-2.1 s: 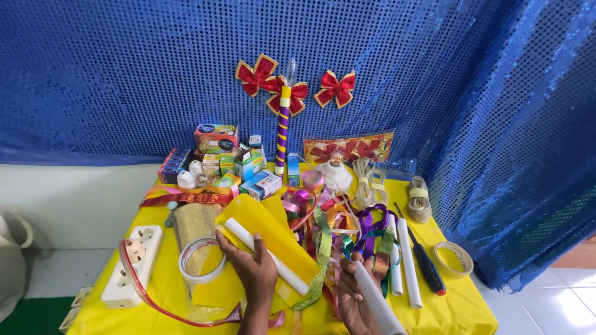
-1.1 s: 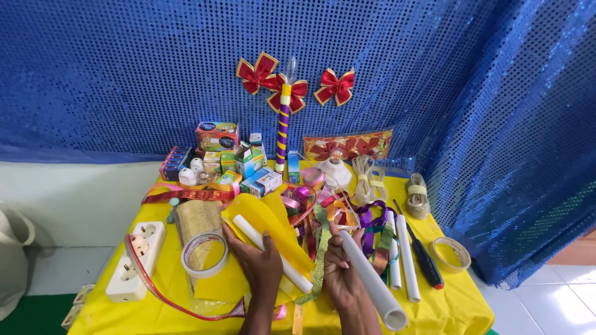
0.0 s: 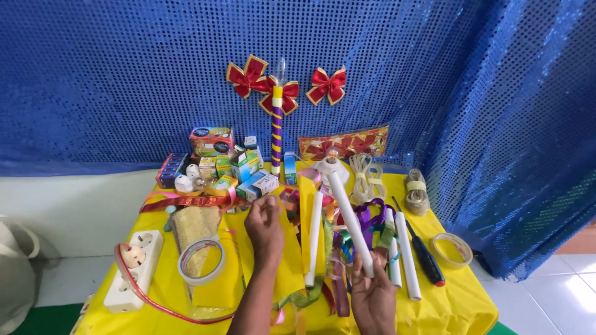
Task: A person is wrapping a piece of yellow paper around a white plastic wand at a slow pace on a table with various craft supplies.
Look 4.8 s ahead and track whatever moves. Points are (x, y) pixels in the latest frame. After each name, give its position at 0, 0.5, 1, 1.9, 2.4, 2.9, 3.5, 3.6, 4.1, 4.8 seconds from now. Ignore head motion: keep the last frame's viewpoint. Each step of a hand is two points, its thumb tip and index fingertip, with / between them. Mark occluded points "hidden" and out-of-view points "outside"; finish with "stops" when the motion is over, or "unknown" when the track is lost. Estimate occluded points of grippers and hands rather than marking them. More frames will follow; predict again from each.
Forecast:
white plastic tube: (350, 223) (339, 233) (347, 241) (278, 247) (258, 236) (256, 231) (256, 251) (248, 253) (231, 253) (209, 255)
white plastic tube: (315, 238) (310, 240) (324, 244) (354, 253) stops
yellow paper sheet: (291, 242) (297, 228) (300, 217) (287, 243) (272, 241) (268, 221) (274, 225) (271, 228) (260, 244) (231, 237)
yellow paper sheet: hidden hidden hidden hidden hidden hidden hidden hidden (288, 250) (304, 238)
left hand: (277, 200)/(280, 199) (294, 210)/(290, 198) (305, 200)/(300, 186) (266, 233)/(252, 218) (254, 224)/(229, 210) (245, 218)/(225, 206) (246, 232)/(226, 212) (240, 235)/(219, 214) (220, 233)/(202, 216) (208, 238)/(175, 218)
right hand: (378, 259)/(370, 254) (347, 270)/(340, 251) (337, 270)/(343, 252) (279, 285)/(286, 260) (325, 264)/(311, 260) (306, 272)/(298, 264) (321, 259)/(312, 255) (339, 254)/(325, 242) (312, 267)/(320, 248) (338, 237)/(341, 230)

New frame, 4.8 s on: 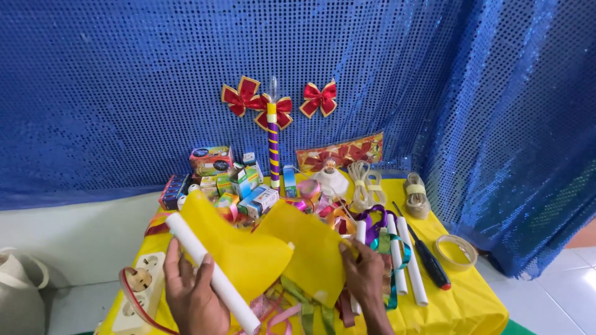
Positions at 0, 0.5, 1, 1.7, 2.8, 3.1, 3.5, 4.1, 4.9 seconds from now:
white plastic tube: (212, 273) (252, 263) (273, 266) (284, 265) (281, 272) (279, 274) (280, 272) (280, 275) (283, 267)
yellow paper sheet: (233, 253) (283, 247) (290, 256) (295, 251) (290, 259) stops
left hand: (211, 256)/(178, 238) (241, 242)/(218, 222) (275, 251)/(237, 245) (260, 255)/(240, 243) (242, 258)/(242, 248) (235, 260)/(241, 248) (246, 261)/(237, 246) (237, 261)/(240, 252) (247, 263)/(246, 253)
right hand: (340, 246)/(343, 239) (346, 278)/(310, 272) (306, 296)/(302, 296) (320, 287)/(325, 270) (321, 289)/(317, 277) (326, 288)/(318, 282) (327, 292)/(321, 282) (331, 287)/(329, 290) (322, 292)/(331, 296)

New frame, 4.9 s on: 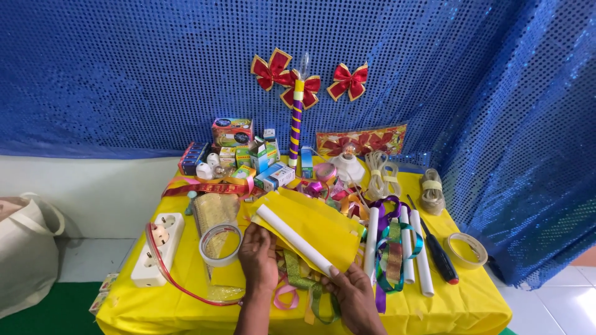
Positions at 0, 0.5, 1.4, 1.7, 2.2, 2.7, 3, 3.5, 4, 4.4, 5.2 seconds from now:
white plastic tube: (297, 240) (296, 246) (296, 249) (295, 246) (289, 245) (286, 247) (286, 248) (291, 246) (292, 249) (294, 246) (288, 254)
yellow paper sheet: (304, 233) (305, 233) (298, 238) (299, 237) (292, 237) (293, 235) (293, 236) (297, 233) (296, 240) (296, 239) (291, 246)
left hand: (264, 231)/(263, 222) (268, 229)/(268, 220) (253, 230)/(253, 221) (295, 238)/(285, 223) (281, 234)/(271, 217) (277, 237)/(271, 219) (277, 237)/(270, 219) (296, 243)/(285, 223) (294, 242)/(270, 219) (296, 235)/(266, 217) (290, 250)/(269, 229)
right hand: (331, 268)/(340, 273) (336, 267)/(334, 270) (345, 260)/(335, 255) (350, 259)/(337, 253) (334, 265)/(335, 263) (334, 263)/(338, 268) (331, 262)/(335, 267) (334, 260)/(334, 254) (333, 261)/(335, 255) (331, 263)/(334, 246) (330, 262)/(329, 249)

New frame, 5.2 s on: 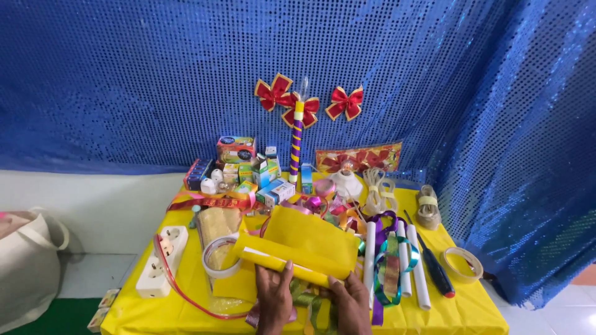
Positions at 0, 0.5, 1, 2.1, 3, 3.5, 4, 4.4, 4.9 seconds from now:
left hand: (289, 263)/(269, 243) (287, 262)/(268, 245) (285, 260)/(269, 246) (295, 265)/(278, 244) (288, 262)/(287, 254) (270, 258)/(273, 258) (278, 258)/(273, 277) (292, 263)/(277, 249) (288, 262)/(276, 252)
right hand: (329, 277)/(328, 264) (334, 274)/(333, 268) (331, 285)/(340, 267) (338, 275)/(337, 276) (335, 276)/(344, 265) (336, 280)/(346, 270) (330, 276)/(338, 267) (333, 276)/(338, 274) (330, 279)/(333, 285)

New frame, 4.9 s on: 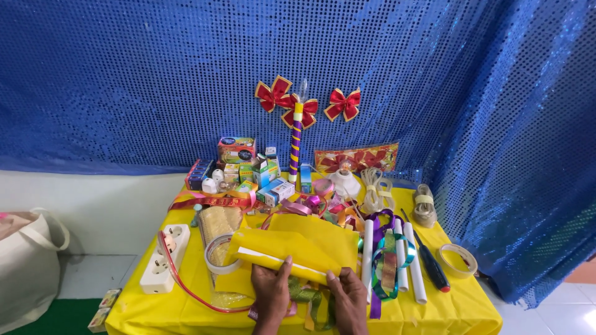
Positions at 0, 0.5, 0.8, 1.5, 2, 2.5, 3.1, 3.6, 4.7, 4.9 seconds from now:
white plastic tube: (287, 267) (283, 269) (282, 270) (284, 267) (289, 261) (299, 255) (283, 258) stops
yellow paper sheet: (286, 255) (282, 260) (281, 264) (286, 262) (296, 251) (305, 244) (284, 247) (285, 248) (297, 244) (296, 247)
left hand: (289, 257)/(277, 248) (284, 256)/(274, 249) (281, 254)/(277, 254) (285, 258)/(279, 244) (261, 233)/(265, 225) (248, 210)/(261, 202) (288, 245)/(279, 234) (290, 250)/(267, 236) (289, 243)/(275, 232) (270, 235)/(259, 231)
right hand: (329, 273)/(332, 279) (326, 279)/(332, 274) (326, 281)/(332, 278) (326, 279)/(323, 275) (330, 277)/(329, 273) (342, 270)/(336, 275) (321, 282)/(324, 279) (321, 283)/(326, 275) (326, 275)/(325, 262) (325, 277)/(325, 261)

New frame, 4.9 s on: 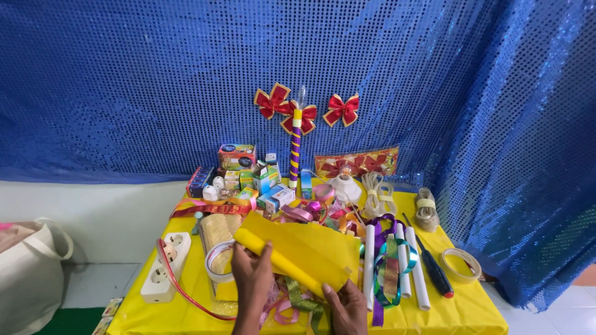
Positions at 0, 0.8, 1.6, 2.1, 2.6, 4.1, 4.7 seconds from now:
white plastic tube: (285, 265) (293, 264) (294, 269) (296, 273) (298, 279) (302, 281) (304, 284)
yellow paper sheet: (296, 253) (301, 256) (296, 262) (291, 262) (284, 267) (301, 266) (299, 272)
left hand: (269, 242)/(259, 237) (250, 233)/(258, 224) (292, 260)/(277, 243) (286, 257)/(275, 243) (289, 254)/(285, 246) (261, 246)/(250, 228) (256, 245)/(246, 234)
right hand: (326, 283)/(326, 267) (329, 283)/(329, 274) (328, 283)/(327, 275) (324, 286)/(327, 280) (322, 288)/(322, 284) (332, 283)/(332, 272) (334, 281)/(335, 283)

